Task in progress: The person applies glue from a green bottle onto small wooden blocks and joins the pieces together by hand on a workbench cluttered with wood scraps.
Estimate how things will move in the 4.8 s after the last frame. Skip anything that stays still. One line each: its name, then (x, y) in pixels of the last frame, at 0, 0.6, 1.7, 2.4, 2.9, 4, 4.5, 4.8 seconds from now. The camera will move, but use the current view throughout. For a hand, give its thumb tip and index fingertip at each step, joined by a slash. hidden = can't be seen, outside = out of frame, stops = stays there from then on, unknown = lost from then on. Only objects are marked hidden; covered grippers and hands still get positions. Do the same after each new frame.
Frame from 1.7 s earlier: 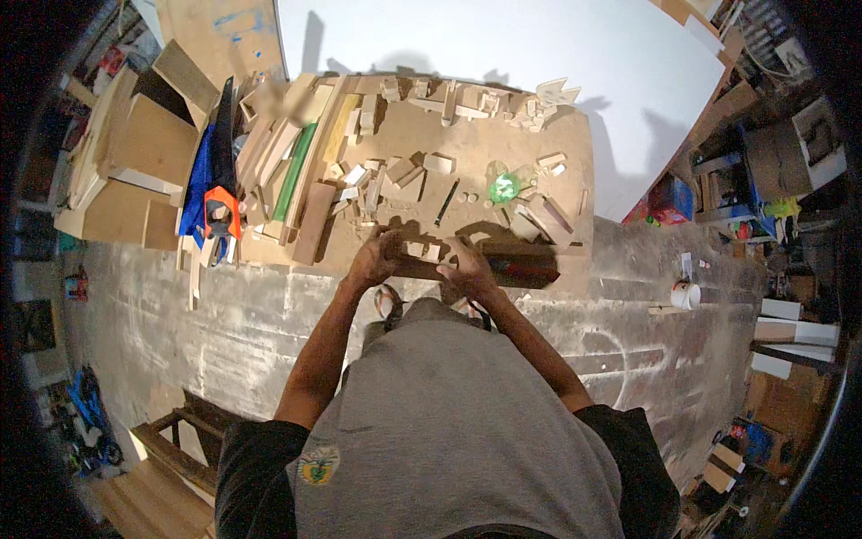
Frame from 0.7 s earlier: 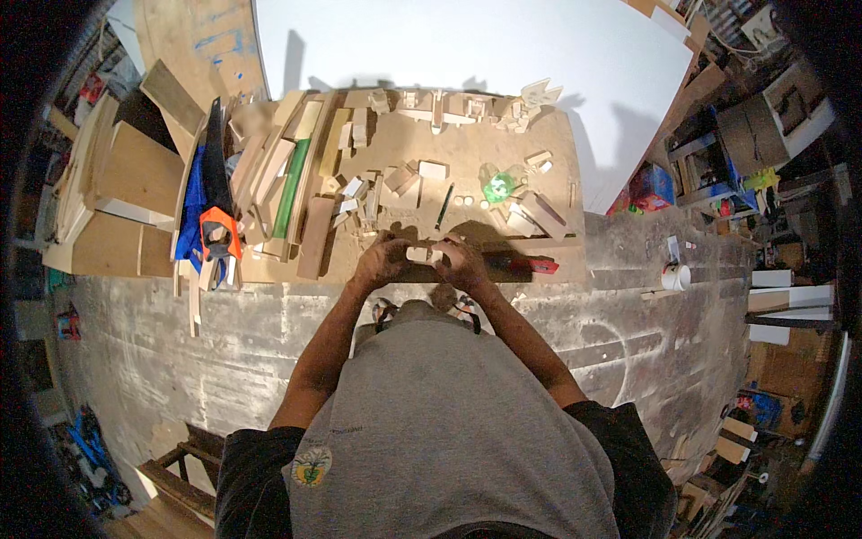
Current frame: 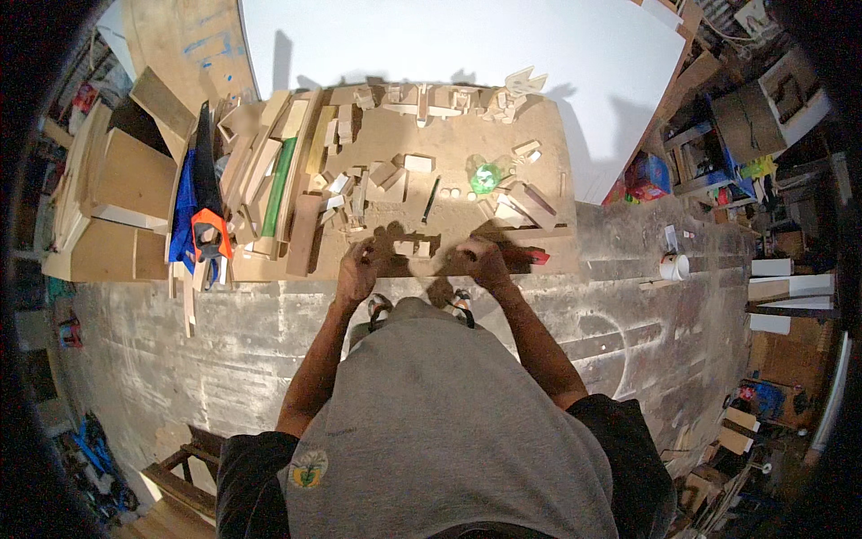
small round wooden piece: hidden hidden (467, 255) (472, 265) (475, 255) (498, 219) (497, 227) (500, 231)
thin wooden glue stick: hidden (507, 165) (507, 165) (484, 172) (488, 175) (554, 202) (549, 211) (565, 209)
left hand: (381, 261)/(375, 243) (433, 286)/(432, 285) (457, 259)/(459, 256) (468, 268)/(467, 263) (470, 263)/(467, 255) (494, 232)/(490, 220) (493, 238)/(491, 227) (495, 241)/(495, 230)
right hand: (458, 255)/(460, 247) (448, 267)/(448, 263) (480, 246)/(477, 231) (480, 180)/(476, 171) (483, 174)/(480, 166) (556, 194)/(548, 182) (549, 200)/(542, 187) (570, 197)/(563, 187)

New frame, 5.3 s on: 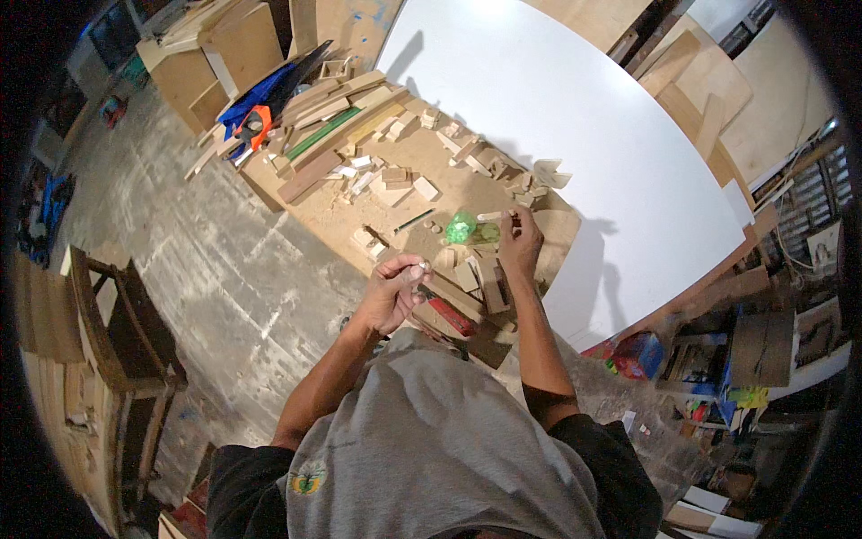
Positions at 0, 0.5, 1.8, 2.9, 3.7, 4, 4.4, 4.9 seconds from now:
small round wooden piece: (424, 265) (397, 260) (432, 243) (433, 265) (431, 281) (431, 286) (414, 286) (387, 259)
left hand: (416, 271)/(419, 262) (391, 269)/(390, 258) (422, 248)/(430, 241) (423, 269)/(427, 261) (425, 289)/(430, 281) (425, 295)/(431, 287) (401, 294)/(410, 286) (342, 258)/(343, 250)
right hand: (506, 214)/(512, 209) (455, 238)/(455, 215) (451, 264)/(440, 241) (442, 275)/(448, 268) (441, 287)/(439, 276) (438, 290)/(439, 281) (424, 287)/(422, 281) (388, 262)/(389, 260)

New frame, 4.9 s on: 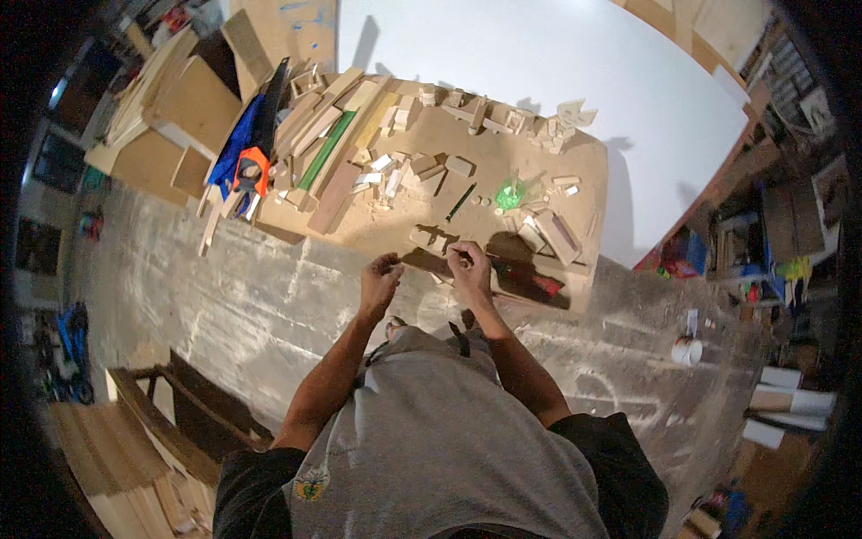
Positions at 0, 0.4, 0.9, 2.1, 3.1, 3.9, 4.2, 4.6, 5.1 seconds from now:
small round wooden piece: (450, 251) (442, 243) (441, 239) stops
left hand: (403, 266)/(397, 257) (403, 258)/(401, 234) stops
right hand: (452, 253)/(452, 251) (443, 247)/(446, 242) (445, 249)/(446, 241) (443, 247)/(445, 239) (440, 245)/(444, 233) (445, 244)/(450, 238) (442, 247)/(446, 239) stops

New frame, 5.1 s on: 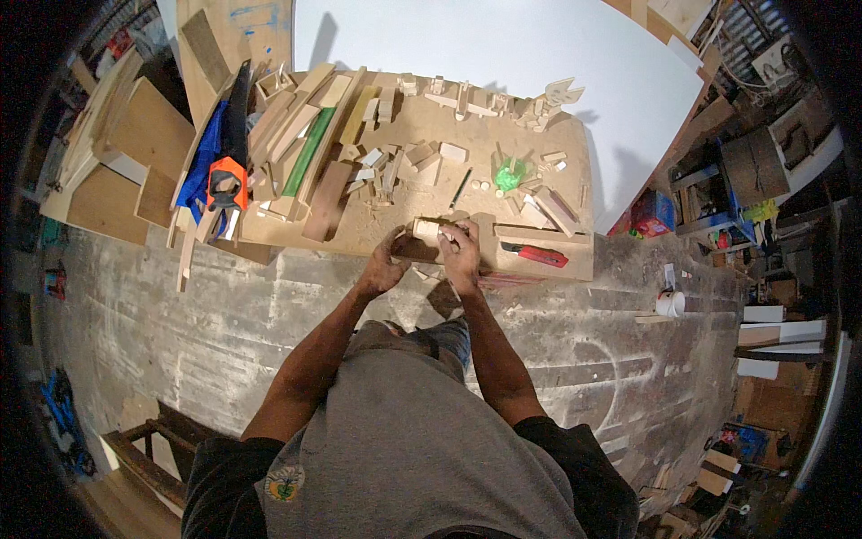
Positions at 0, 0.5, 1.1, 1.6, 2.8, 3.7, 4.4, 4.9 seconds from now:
left hand: (409, 263)/(402, 227) (409, 262)/(402, 227) (409, 264)/(401, 229) (409, 263)/(402, 227) (410, 262)/(402, 224) (408, 264)/(400, 226) (383, 271)/(381, 262) (381, 392)/(382, 401)
right hand: (442, 238)/(445, 229) (443, 238)/(446, 228) (442, 239)/(445, 229) (443, 241)/(446, 232) (442, 241)/(445, 226) (440, 241)/(442, 225) (481, 262)/(487, 251) (518, 285)/(519, 282)

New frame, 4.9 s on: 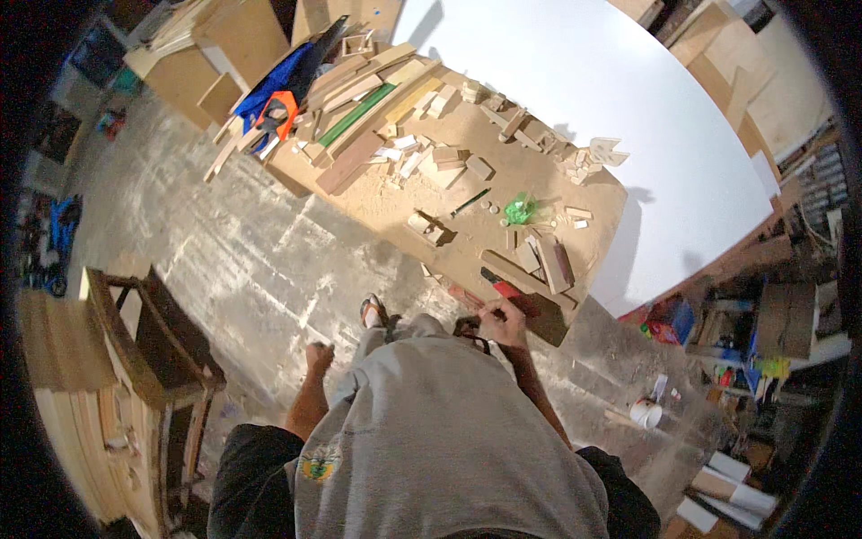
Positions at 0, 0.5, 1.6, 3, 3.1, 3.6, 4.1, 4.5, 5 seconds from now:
left hand: (334, 345)/(331, 354) (393, 388)/(390, 395) (401, 288)/(398, 285) (414, 226)/(420, 208) (414, 225)/(419, 208) (414, 230)/(420, 208) (417, 225)/(420, 208) (416, 226)/(423, 208) (411, 233)/(421, 208)
right hand: (485, 312)/(488, 310) (588, 277)/(584, 278) (545, 276)/(544, 276) (444, 249)/(451, 230) (443, 249)/(451, 230) (445, 248)/(451, 230) (448, 247)/(452, 234) (444, 249)/(457, 222) (440, 242)/(444, 230)

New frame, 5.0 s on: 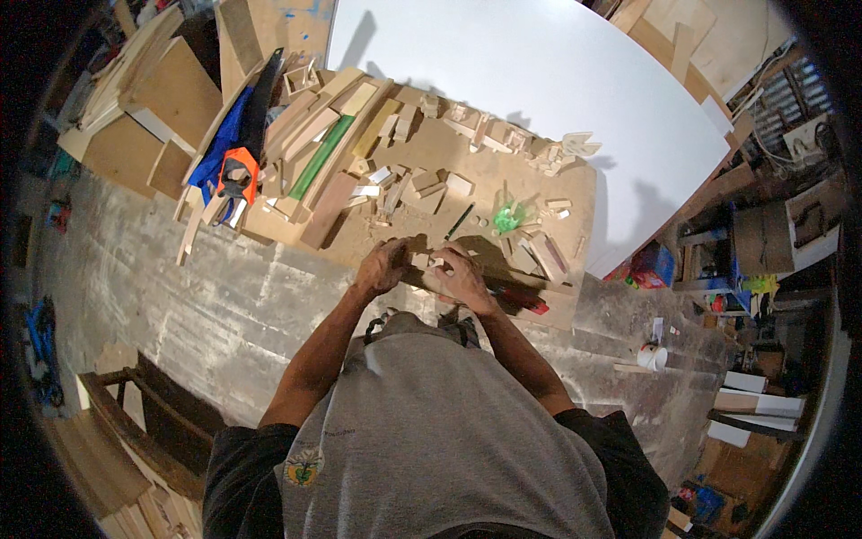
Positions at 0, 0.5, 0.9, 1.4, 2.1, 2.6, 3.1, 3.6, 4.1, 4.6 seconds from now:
small wooden block assembly: (426, 263) (424, 262) (424, 262) (425, 262) (428, 262) (443, 267) (477, 265) (511, 249) (524, 243) (480, 247)
left hand: (403, 268)/(407, 241) (403, 270)/(406, 240) (404, 270)/(406, 241) (403, 270)/(405, 240) (406, 267)/(409, 239) (418, 266)/(427, 242) (458, 270)/(466, 231) (499, 262)/(495, 221) (518, 263)/(512, 244) (484, 269)/(471, 259)
right hand: (436, 271)/(436, 257) (435, 268)/(435, 259) (435, 268)/(434, 259) (434, 268)/(434, 257) (458, 289)/(464, 267) (474, 301)/(487, 277) (492, 286)/(507, 258) (531, 270)/(536, 248) (550, 253)/(543, 234) (518, 259)/(512, 228)

